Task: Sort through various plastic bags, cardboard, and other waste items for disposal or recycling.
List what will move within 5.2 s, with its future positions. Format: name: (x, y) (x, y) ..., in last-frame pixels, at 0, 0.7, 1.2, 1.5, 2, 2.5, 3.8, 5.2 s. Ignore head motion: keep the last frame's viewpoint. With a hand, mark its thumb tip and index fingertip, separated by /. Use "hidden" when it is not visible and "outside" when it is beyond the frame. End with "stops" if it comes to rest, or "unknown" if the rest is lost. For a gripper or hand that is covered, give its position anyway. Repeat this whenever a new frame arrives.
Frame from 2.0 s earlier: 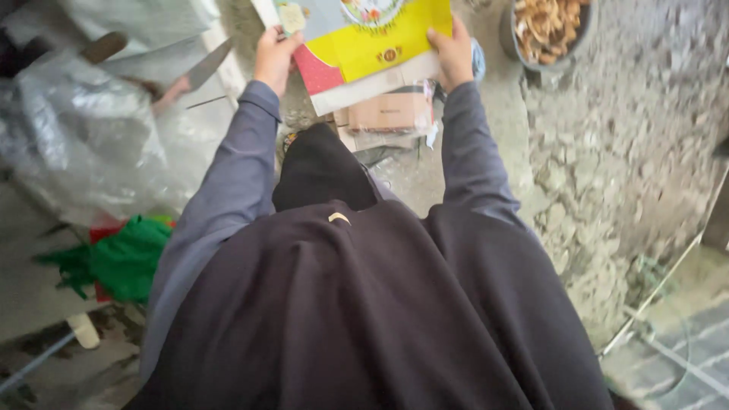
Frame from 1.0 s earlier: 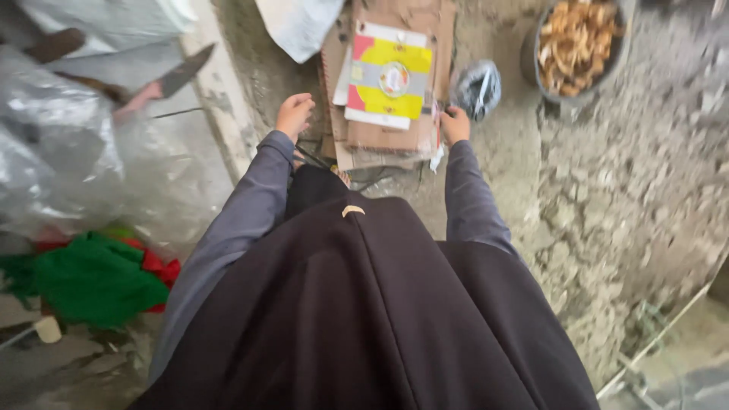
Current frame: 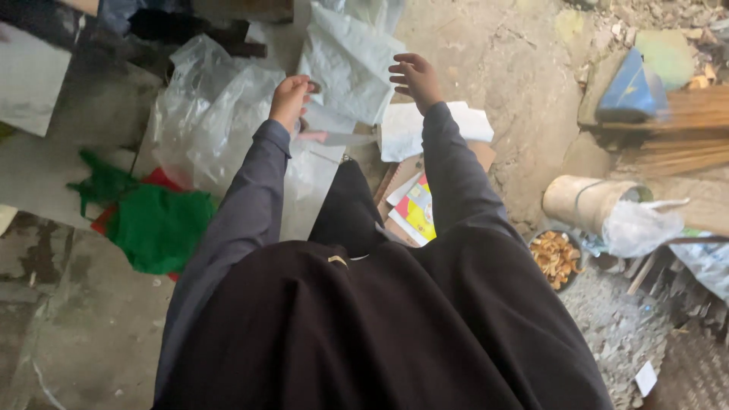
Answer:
small stained clear plastic bag: hidden outside (358, 2) outside (415, 20) (528, 165) (642, 357) (663, 234)
crumpled translucent white plastic bag: (640, 228) (640, 228) (640, 228) (640, 228) (640, 228) (640, 228) hidden (695, 229)
left hand: (305, 82)/(309, 78) (329, 23)/(327, 10) (333, 23)/(334, 6) (342, 4)/outside (395, 10)/(385, 2) (524, 162)/(524, 151) (631, 331)/(633, 331) (668, 228)/(659, 206)
right hand: (402, 62)/(395, 56) (336, 16)/outside (353, 6)/outside outside (449, 5)/(446, 4) (527, 183)/(532, 174) (656, 389)/(654, 389) (672, 246)/(673, 240)

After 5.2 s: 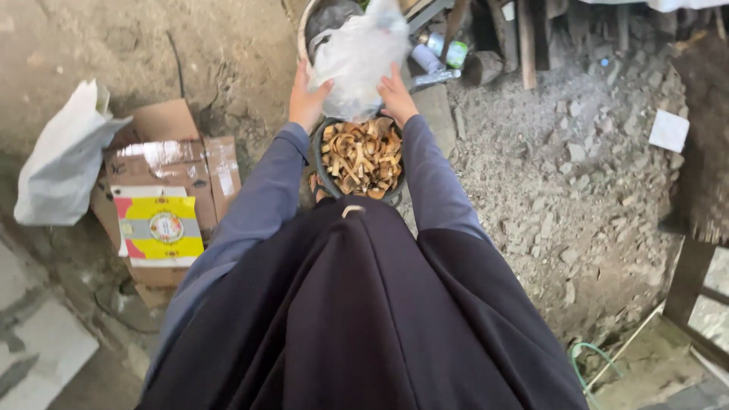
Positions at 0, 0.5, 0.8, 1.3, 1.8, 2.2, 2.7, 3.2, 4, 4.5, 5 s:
small stained clear plastic bag: (351, 82) (345, 74) (355, 74) (367, 66) (371, 77) hidden hidden hidden hidden hidden hidden
crumpled translucent white plastic bag: (364, 48) (349, 16) outside outside (260, 50) outside stops
white woven sack: (63, 157) (63, 157) (63, 157) (63, 157) (63, 157) (63, 157) (63, 157) (63, 157) (16, 181) outside outside
left hand: (331, 79)/(303, 56) (297, 107)/(279, 95) (342, 101)/(334, 69) (346, 92)/(338, 62) (305, 144)/(291, 121) (218, 166)/(190, 155) (105, 167)/(81, 173) (109, 149)/(99, 156) (49, 180)/(55, 181) outside outside
right hand: (378, 87)/(393, 64) (332, 81)/(336, 51) (336, 71)/(327, 48) (337, 68)/(332, 46) (348, 98)/(341, 74) (237, 104)/(217, 84) (88, 131)/(68, 129) (95, 140)/(84, 138) (20, 156)/(24, 162) outside outside

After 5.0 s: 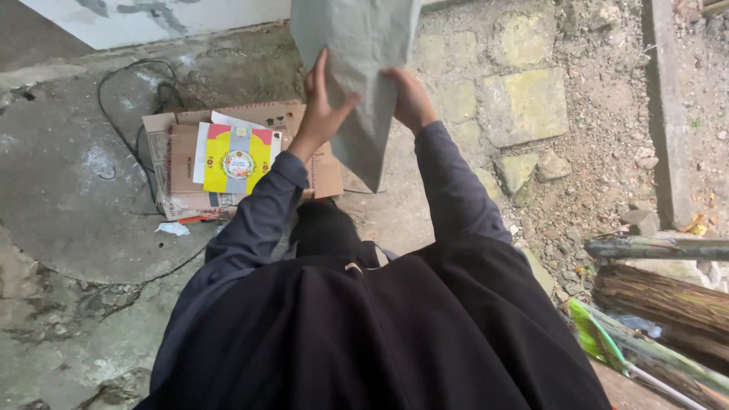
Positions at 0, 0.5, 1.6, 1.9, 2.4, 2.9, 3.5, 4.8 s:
white woven sack: (359, 63) (391, 29) outside outside outside outside outside outside
left hand: (354, 95)/(318, 52) (327, 45)/(337, 37) outside unknown
right hand: (386, 68)/(375, 66) (366, 47)/(355, 16) outside outside outside outside outside outside

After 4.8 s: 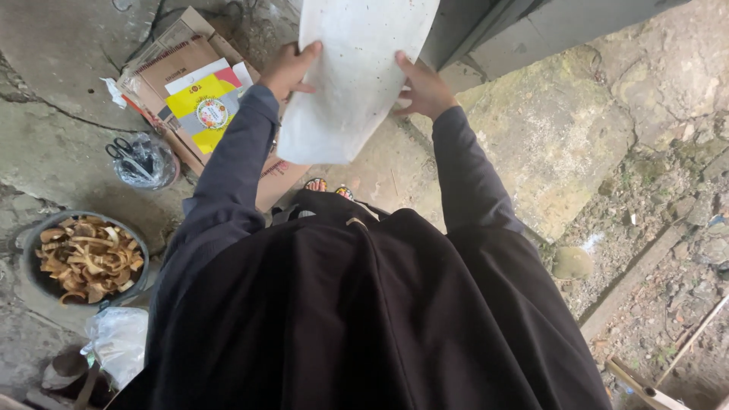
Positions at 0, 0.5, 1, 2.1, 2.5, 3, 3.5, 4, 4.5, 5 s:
white woven sack: (355, 63) (351, 28) (328, 31) (415, 11) outside (417, 23) (452, 150) (591, 231) (692, 196) outside
stack of folded white sacks: outside outside outside outside outside (422, 18) (467, 165) (613, 249) (724, 209) outside
left hand: (320, 45)/(318, 53) (304, 22)/(299, 12) (280, 48)/(268, 30) (387, 8)/(361, 1) outside/(383, 7) (378, 36)/(368, 37) (409, 166)/(409, 153) (551, 220)/(546, 213) (663, 182)/(652, 181) outside
right hand: (397, 53)/(392, 59) (392, 50)/(380, 53) (360, 56)/(354, 44) (428, 55)/(432, 44) (440, 26)/(436, 30) (447, 56)/(443, 52) (484, 188)/(483, 171) (601, 275)/(599, 261) (701, 239)/(692, 226) outside

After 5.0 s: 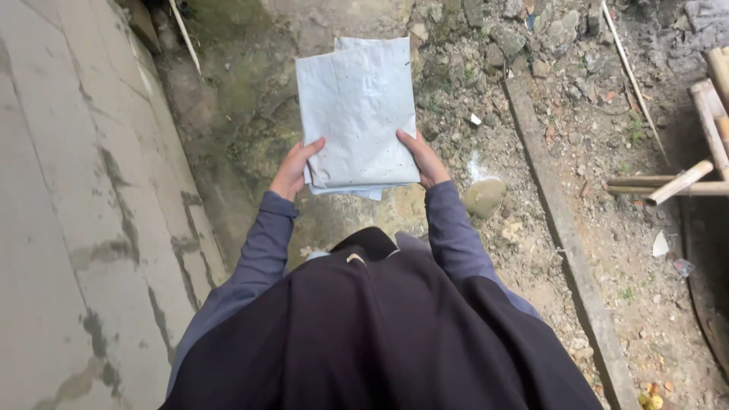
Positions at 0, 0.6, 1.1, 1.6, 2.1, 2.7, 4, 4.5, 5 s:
white woven sack: (358, 116) outside outside outside outside outside outside outside outside
stack of folded white sacks: (358, 124) outside outside outside outside outside outside outside outside
left hand: (321, 140)/(327, 136) outside outside outside outside outside outside outside outside
right hand: (399, 134)/(394, 122) outside outside outside outside outside outside outside outside

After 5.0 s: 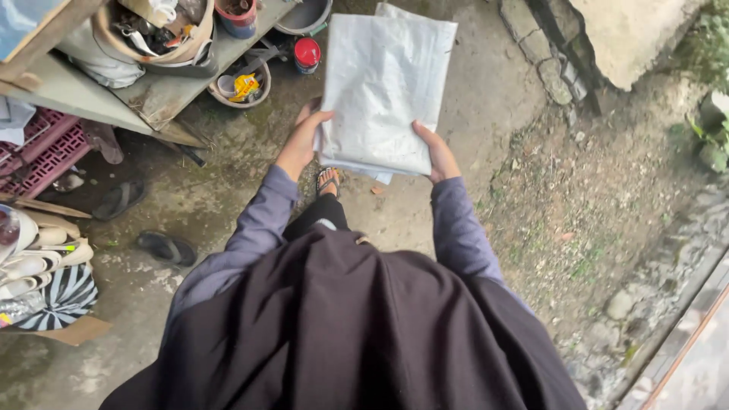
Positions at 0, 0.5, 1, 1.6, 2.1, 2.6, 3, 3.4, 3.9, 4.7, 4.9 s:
white woven sack: (385, 95) outside outside outside outside outside outside outside hidden hidden hidden
stack of folded white sacks: (384, 100) (366, 4) outside outside outside outside outside outside hidden hidden hidden
left hand: (328, 112)/(327, 93) (325, 36)/(327, 33) (325, 17)/(326, 23) outside outside (268, 60)/(240, 65) (241, 202)/(214, 230) (201, 319)/(190, 357) outside outside outside
right hand: (415, 120)/(403, 117) (406, 10)/(393, 19) outside outside outside outside (190, 134)/(176, 148) (142, 290)/(126, 297) outside outside outside

